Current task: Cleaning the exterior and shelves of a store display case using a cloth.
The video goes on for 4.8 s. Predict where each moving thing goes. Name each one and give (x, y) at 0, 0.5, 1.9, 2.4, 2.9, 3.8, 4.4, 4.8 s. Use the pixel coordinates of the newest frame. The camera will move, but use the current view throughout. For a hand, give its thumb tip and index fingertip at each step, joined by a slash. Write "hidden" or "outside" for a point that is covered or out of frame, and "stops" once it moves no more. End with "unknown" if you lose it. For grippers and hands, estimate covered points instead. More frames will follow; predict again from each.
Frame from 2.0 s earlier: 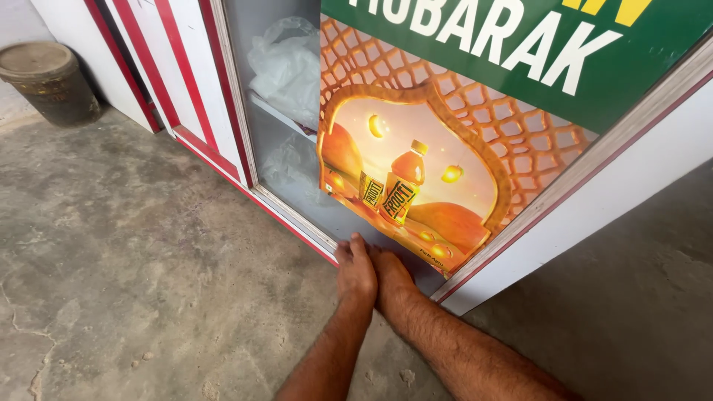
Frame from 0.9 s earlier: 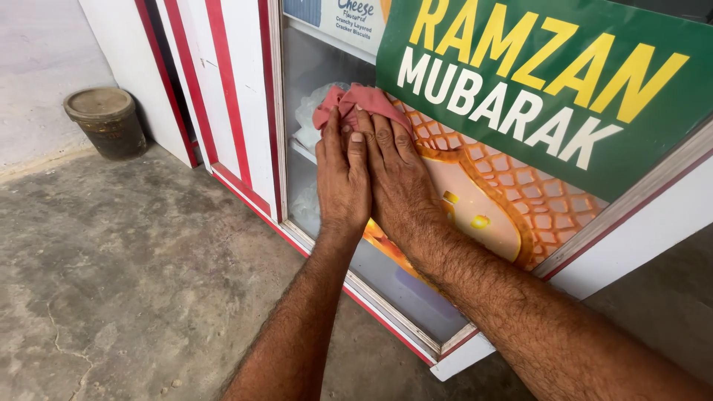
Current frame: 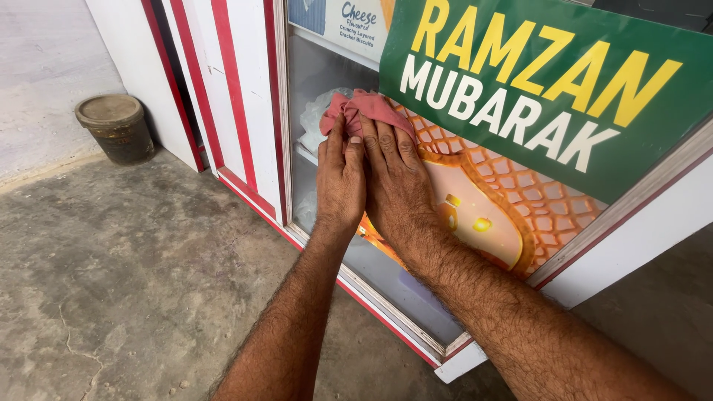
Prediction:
pink cleaning cloth: (364, 111) (363, 107) (365, 112) (366, 112) (335, 93) (265, 17) (262, 36) (267, 39)
left hand: (355, 139)/(339, 120) (354, 130)/(338, 113) (354, 139)/(337, 114) (355, 143)/(338, 119) (335, 141)/(318, 111) (252, 51)/(244, 40) (257, 75)/(251, 58) (260, 87)/(250, 61)
right hand: (360, 178)/(359, 126) (359, 167)/(357, 121) (362, 178)/(362, 133) (359, 174)/(356, 122) (335, 154)/(327, 102) (263, 75)/(257, 39) (264, 99)/(251, 56) (268, 96)/(262, 64)

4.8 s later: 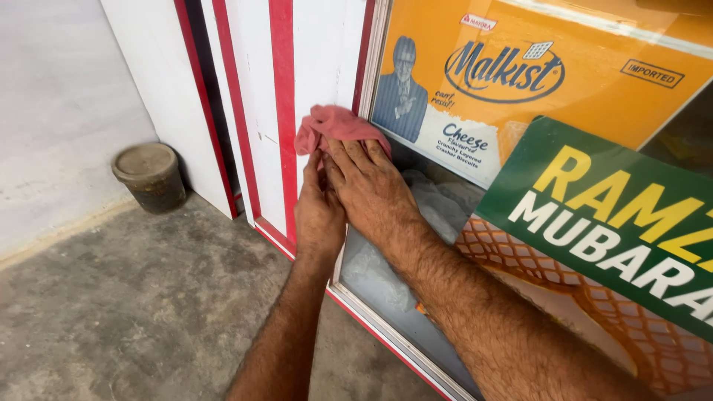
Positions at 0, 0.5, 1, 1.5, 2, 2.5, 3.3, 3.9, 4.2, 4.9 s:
pink cleaning cloth: (338, 128) (339, 132) (343, 133) (347, 132) (351, 133) (345, 135) (332, 137) (321, 102) (321, 112) (327, 94)
left hand: (331, 184)/(316, 152) (353, 177)/(316, 148) (345, 172)/(334, 162) (353, 174)/(327, 159) (357, 173)/(335, 163) (357, 175)/(331, 163) (336, 175)/(323, 165) (312, 155)/(302, 122) (314, 157)/(305, 129) (315, 154)/(308, 118)
right hand: (336, 189)/(330, 154) (340, 185)/(326, 152) (342, 188)/(331, 155) (353, 193)/(336, 153) (359, 203)/(339, 157) (355, 196)/(337, 153) (336, 192)/(325, 158) (313, 163)/(313, 119) (319, 173)/(314, 133) (323, 163)/(316, 119)

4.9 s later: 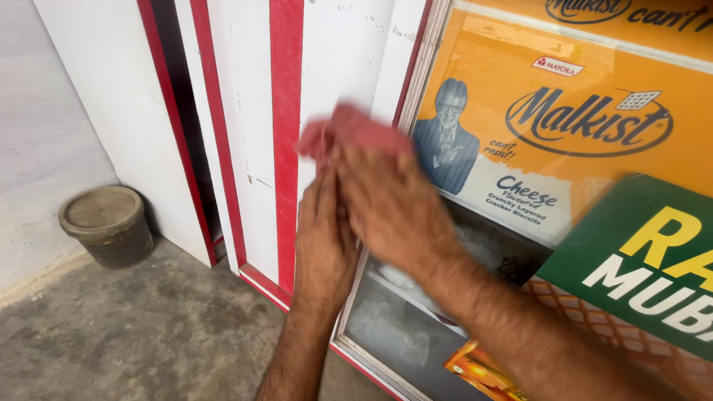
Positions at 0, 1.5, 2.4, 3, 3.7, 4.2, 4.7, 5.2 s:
pink cleaning cloth: (352, 135) (382, 193) (368, 191) (353, 187) (341, 175) (325, 152) (296, 118) (288, 60)
left hand: (341, 208)/(332, 166) (382, 239)/(374, 231) (370, 238)/(360, 232) (361, 242)/(347, 215) (338, 226)/(328, 196) (324, 208)/(308, 171) (308, 200)/(292, 156) (303, 171)/(281, 126)
right hand: (347, 215)/(337, 163) (396, 260)/(377, 213) (388, 257)/(371, 214) (365, 273)/(355, 218) (353, 266)/(336, 198) (345, 241)/(316, 170) (299, 187)/(274, 127) (294, 146)/(263, 83)

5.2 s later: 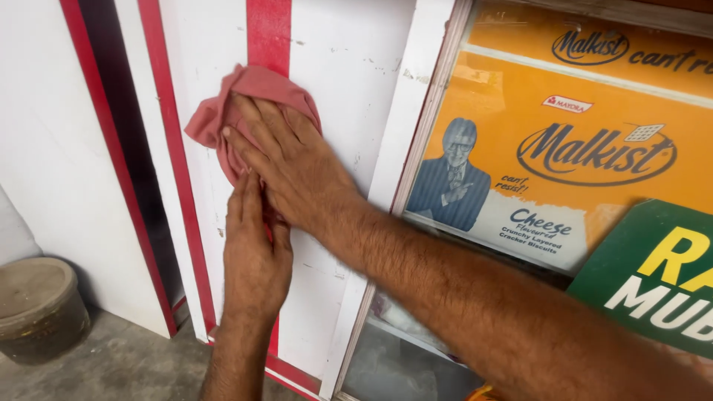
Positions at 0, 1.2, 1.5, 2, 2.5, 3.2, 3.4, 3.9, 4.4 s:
pink cleaning cloth: (254, 109) (270, 85) (221, 77) (245, 181) (217, 93) (257, 184) (248, 108) (202, 114) (255, 196)
left hand: (280, 227)/(250, 180) (271, 218)/(255, 162) (228, 233)/(210, 189) (236, 227)/(205, 193) (233, 211)/(205, 191) (218, 209)/(195, 194) (225, 210)/(202, 196) (216, 218)/(194, 207) (232, 210)/(207, 196)
right hand: (266, 199)/(226, 135) (254, 164)/(250, 83) (224, 162)/(200, 86) (261, 241)/(223, 190) (226, 169)/(201, 103) (299, 259)/(246, 203) (246, 186)/(226, 122) (215, 190)/(185, 131) (300, 291)/(244, 221)

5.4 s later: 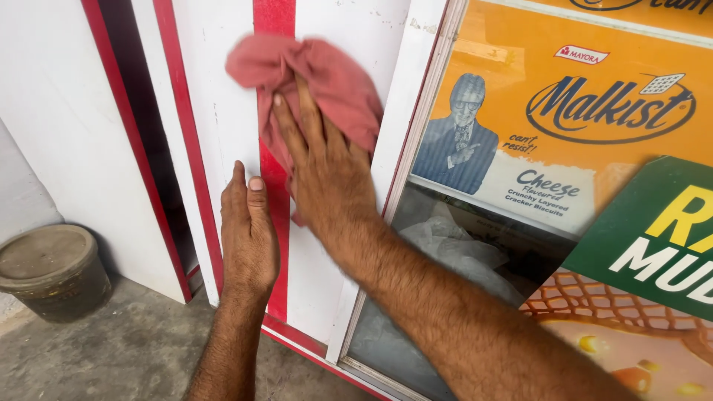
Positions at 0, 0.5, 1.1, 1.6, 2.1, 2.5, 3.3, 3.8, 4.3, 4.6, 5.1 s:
pink cleaning cloth: (312, 95) (315, 199) (289, 99) (290, 223) (271, 116) (283, 227) (250, 200) (251, 123) (240, 201) (255, 219) (229, 171)
left hand: (255, 179)/(238, 167) (265, 185)/(247, 175) (255, 190)/(234, 179) (249, 199)/(231, 193) (232, 198)/(217, 189) (229, 205)/(216, 200) (225, 219)/(208, 213) (217, 223)/(199, 219) (219, 232)/(201, 228) (218, 231)/(201, 227) (220, 238)/(205, 233)
right hand: (293, 184)/(285, 97) (325, 268)/(291, 218) (289, 204)/(268, 119) (324, 295)/(267, 245) (270, 197)/(248, 132) (331, 301)/(260, 243) (296, 257)/(231, 220) (272, 228)/(236, 152) (277, 254)/(229, 212) (288, 245)/(260, 219) (258, 261)/(246, 198)

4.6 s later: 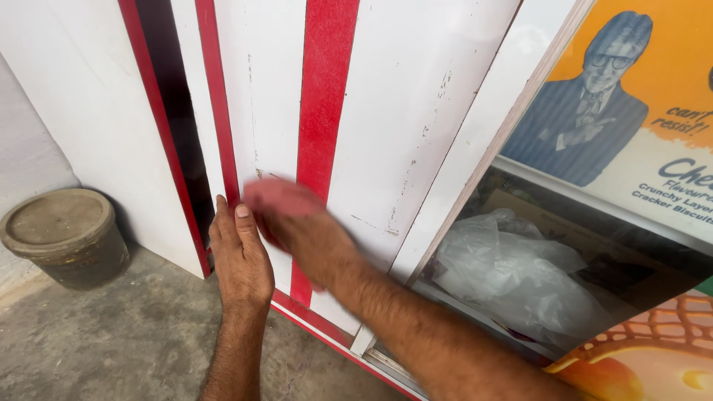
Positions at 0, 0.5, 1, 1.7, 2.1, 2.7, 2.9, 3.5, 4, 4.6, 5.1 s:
pink cleaning cloth: (280, 198) (255, 142) (256, 195) (261, 234) (274, 248) (281, 257) (283, 261) (307, 276) (323, 296) (348, 309) (358, 294)
left hand: (241, 210)/(221, 203) (243, 218)/(224, 209) (243, 229)/(227, 223) (248, 243)/(232, 245) (250, 243)/(239, 246) (253, 244)/(239, 250) (255, 245)/(241, 253) (261, 242)/(245, 250) (270, 241)/(252, 246) (287, 234)/(264, 238) (301, 233)/(274, 236)
right hand: (314, 230)/(285, 199) (282, 245)/(272, 174) (269, 263)/(228, 212) (279, 282)/(238, 253) (287, 287)/(252, 266) (275, 289)/(259, 268) (273, 299)/(265, 275) (292, 311)/(280, 291) (333, 343)/(309, 315) (364, 348)/(344, 327) (390, 354)/(379, 335)

